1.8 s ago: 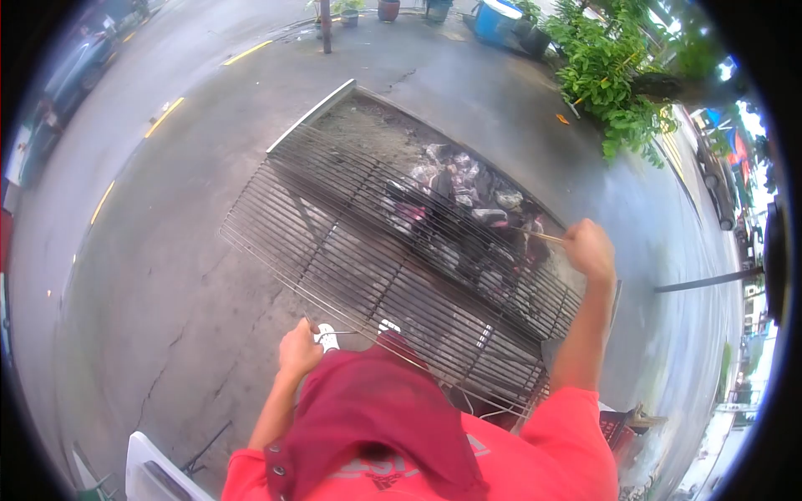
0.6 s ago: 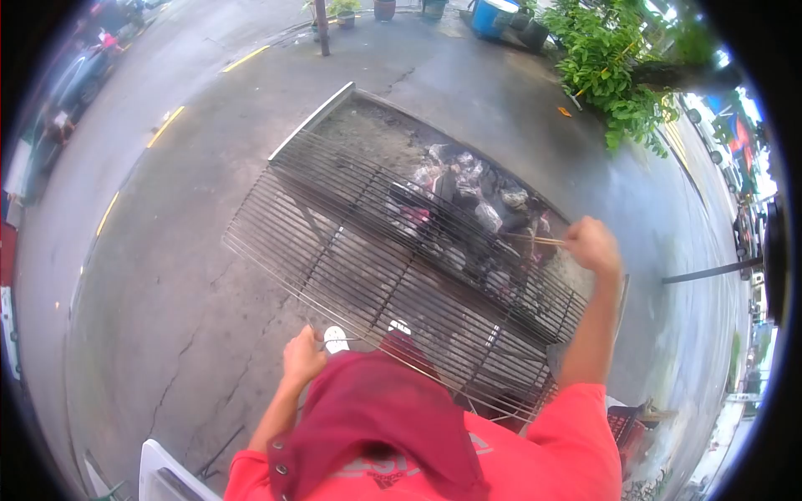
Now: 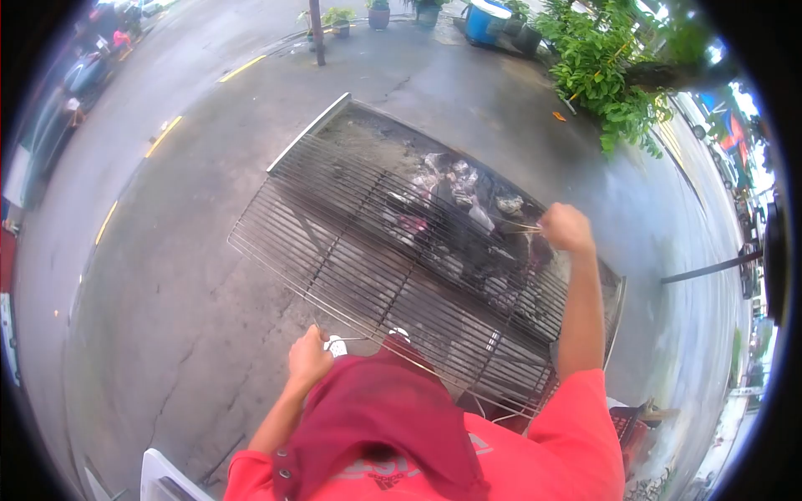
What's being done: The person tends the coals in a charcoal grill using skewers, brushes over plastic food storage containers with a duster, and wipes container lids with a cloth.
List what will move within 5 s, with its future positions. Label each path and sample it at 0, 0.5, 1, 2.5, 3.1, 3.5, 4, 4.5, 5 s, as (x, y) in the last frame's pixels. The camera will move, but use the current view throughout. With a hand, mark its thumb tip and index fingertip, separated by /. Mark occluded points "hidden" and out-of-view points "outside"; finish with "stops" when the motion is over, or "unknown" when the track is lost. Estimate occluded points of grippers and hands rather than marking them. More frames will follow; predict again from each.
wire grill grate: (403, 278) (402, 272) (424, 238) (452, 217) (447, 212) (476, 228) stops
bamboo skewers: (526, 227) (519, 212) (550, 222) (567, 227) (472, 152) (494, 153) (510, 293) (470, 414) (451, 468)
left hand: (324, 350)/(323, 339) (325, 346)/(324, 335) (346, 319)/(345, 307) (368, 269)/(367, 260) (370, 275)/(361, 254) (294, 381)/(292, 377) (321, 442)/(320, 441) (345, 441)/(344, 437) (464, 486)/(463, 475)
right hand: (551, 230)/(549, 230) (540, 217)/(535, 216) (567, 241)/(567, 239) (583, 244)/(580, 242) (490, 158)/(487, 161) (518, 150)/(515, 147) (525, 321)/(524, 313) (483, 429)/(482, 424) (470, 489)/(464, 485)

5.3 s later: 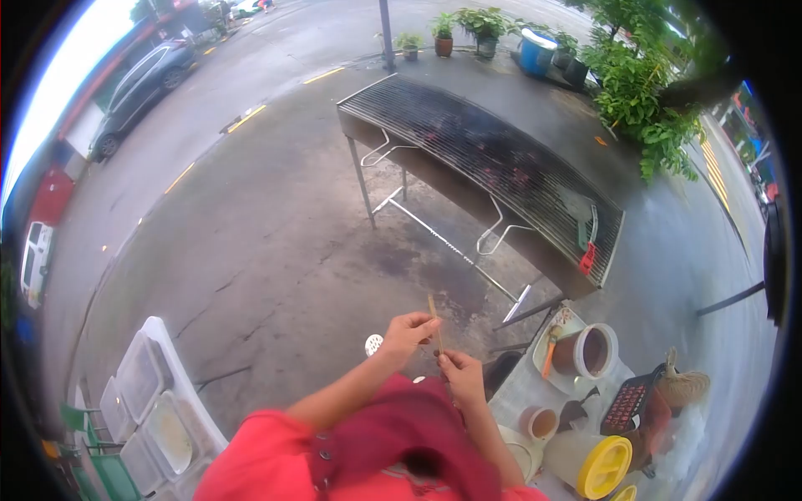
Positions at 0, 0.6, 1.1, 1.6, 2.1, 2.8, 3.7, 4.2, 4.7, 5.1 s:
bamboo skewers: (435, 323) (491, 233) (470, 164) (468, 164) (469, 187) (521, 132) hidden hidden hidden hidden
single bamboo skewer: hidden (411, 223) (393, 196) (397, 202) hidden hidden hidden hidden hidden hidden
left hand: (437, 321)/(438, 323) (416, 223)/(417, 226) (401, 202)/(402, 205) (408, 214)/(408, 215) (463, 182)/(459, 179) (440, 263)/(446, 270) (377, 321)/(390, 316) (291, 375)/(291, 377) (254, 441)/(259, 437) outside
right hand: (439, 358)/(437, 352) (494, 245)/(495, 246) (486, 171)/(487, 174) (476, 169)/(476, 167) (483, 196)/(483, 193) (530, 136)/(529, 139) (412, 269)/(412, 263) (307, 364)/(310, 359) (290, 403)/(296, 393) (276, 446)/(284, 440)

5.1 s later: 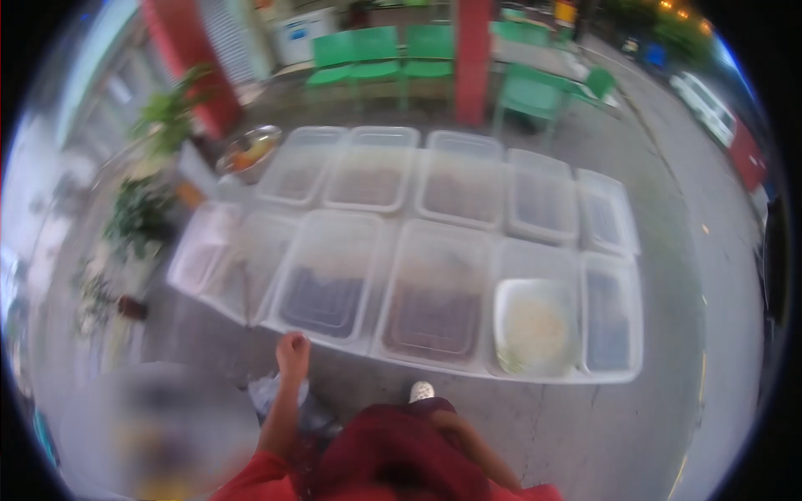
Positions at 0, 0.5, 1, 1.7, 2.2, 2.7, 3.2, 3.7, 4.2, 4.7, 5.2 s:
stick duster with white plastic strips: (243, 266) (242, 266) (240, 271) (389, 238) (740, 312) (326, 240) (273, 242) (264, 244) (258, 235) stops
brown cloth: hidden hidden hidden hidden hidden hidden (146, 489) (146, 489) (138, 471) (214, 423) (423, 268)
left hand: (307, 342)/(301, 340) (248, 325)/(242, 330) (323, 344)/(326, 341) (352, 376)/(353, 367) (348, 388)/(347, 385) (341, 401)/(340, 393) (287, 429)/(284, 425) outside (141, 464)/(133, 463) (151, 423)/(143, 421) (388, 263)/(390, 254)
right hand: (421, 422)/(421, 425) (411, 404)/(408, 402) (321, 333)/(323, 327) (526, 252)/(528, 247) (664, 317)/(656, 309) (356, 316)/(362, 322) (286, 292)/(294, 298) (290, 293)/(297, 287) (266, 401)/(269, 393) (234, 399)/(231, 375) (411, 288)/(421, 265)

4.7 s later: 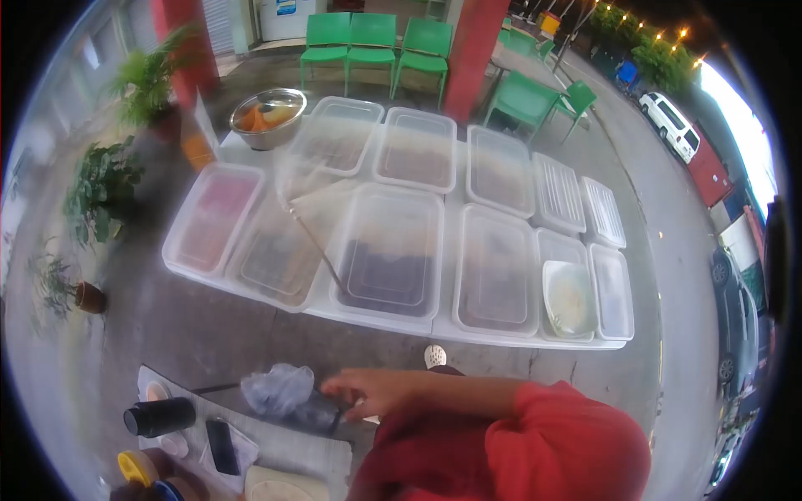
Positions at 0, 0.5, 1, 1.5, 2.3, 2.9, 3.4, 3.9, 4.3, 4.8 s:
brown cloth: (289, 451) (510, 253) (510, 261) (508, 253) (496, 180) (542, 173) (524, 277) (543, 295) (536, 302) (515, 280)
large clear plastic lid: (500, 170) (500, 170) (497, 169) (507, 112) (484, 146) (537, 189) (491, 101) (493, 171) (490, 172) (492, 178)
left hand: (172, 465)/(159, 465) (502, 246)/(497, 239) (531, 211)/(530, 208) (516, 123)/(519, 113) (490, 194)/(475, 159) (525, 226)/(515, 179) (525, 142)/(516, 115) (531, 220)/(529, 194) (532, 219)/(529, 195) (512, 241)/(506, 225)
right hand: (352, 415)/(330, 385) (510, 270)/(507, 250) (516, 305)/(515, 269) (517, 282)/(517, 264) (503, 179)/(516, 152) (543, 188)/(546, 154) (529, 270)/(517, 262) (546, 289)/(534, 279) (539, 295)/(527, 285) (517, 291)/(518, 268)

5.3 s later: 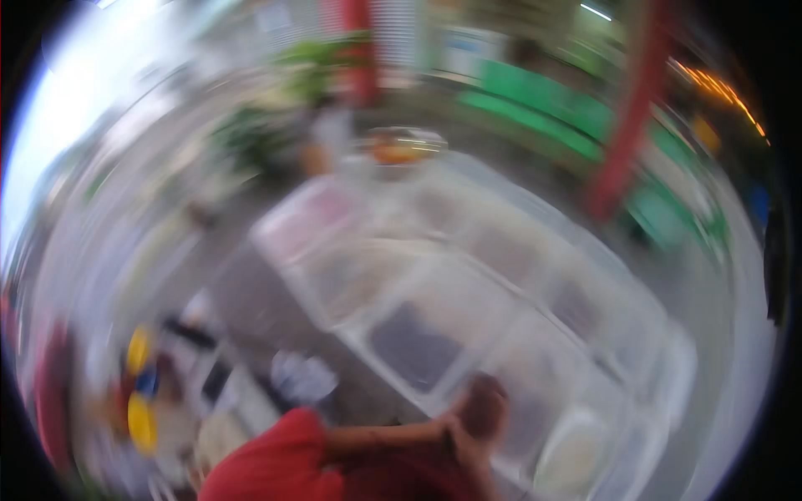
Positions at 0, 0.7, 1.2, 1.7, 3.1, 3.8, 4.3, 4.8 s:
brown cloth: (482, 407) (397, 391) (406, 430) (277, 464) (120, 420) (138, 403) (133, 405) (128, 406)
left hand: (474, 415)/(482, 403) (348, 435)/(346, 408) (396, 434)/(392, 416) (268, 474)/(256, 455) (115, 416)/(110, 418) (138, 405)/(131, 399) unknown
right hand: (450, 418)/(490, 387) (379, 406)/(372, 389) (453, 422)/(450, 408) (397, 426)/(395, 416) (359, 466)/(362, 462) (371, 482)/(375, 479) unknown

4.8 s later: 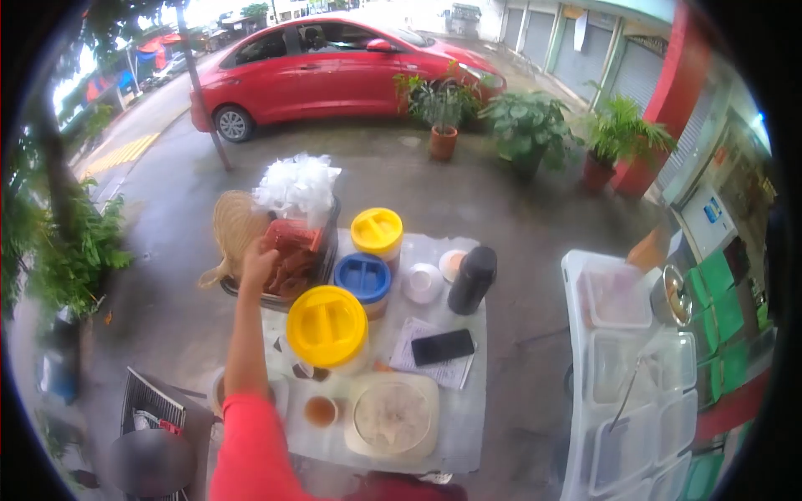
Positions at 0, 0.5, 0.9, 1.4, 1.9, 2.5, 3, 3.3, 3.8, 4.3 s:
stick duster with white plastic strips: (635, 373) (635, 373) (637, 374) (626, 379) (658, 407) (620, 379) (623, 383) stops
brown cloth: (292, 269) (292, 269) (292, 269) (292, 269) (292, 269) (292, 269) (294, 253) (289, 254) (565, 314) (657, 465)
left hand: (274, 251)/(269, 238) (298, 389)/(282, 376) (508, 461)/(505, 443) (517, 487)/(522, 469) (534, 458)/(533, 440) (319, 355)/(307, 342) (286, 274)/(281, 261) (272, 250)/(265, 247) (556, 347)/(545, 322) (620, 414)/(621, 398)
right hand: outside (510, 483)/(513, 477) (624, 430)/(628, 426) (625, 425)/(621, 425) (642, 452)/(637, 448) (616, 440)/(619, 437) (614, 443)/(625, 436) (618, 439)/(628, 431) (617, 427)/(625, 401) (659, 458)/(662, 456)

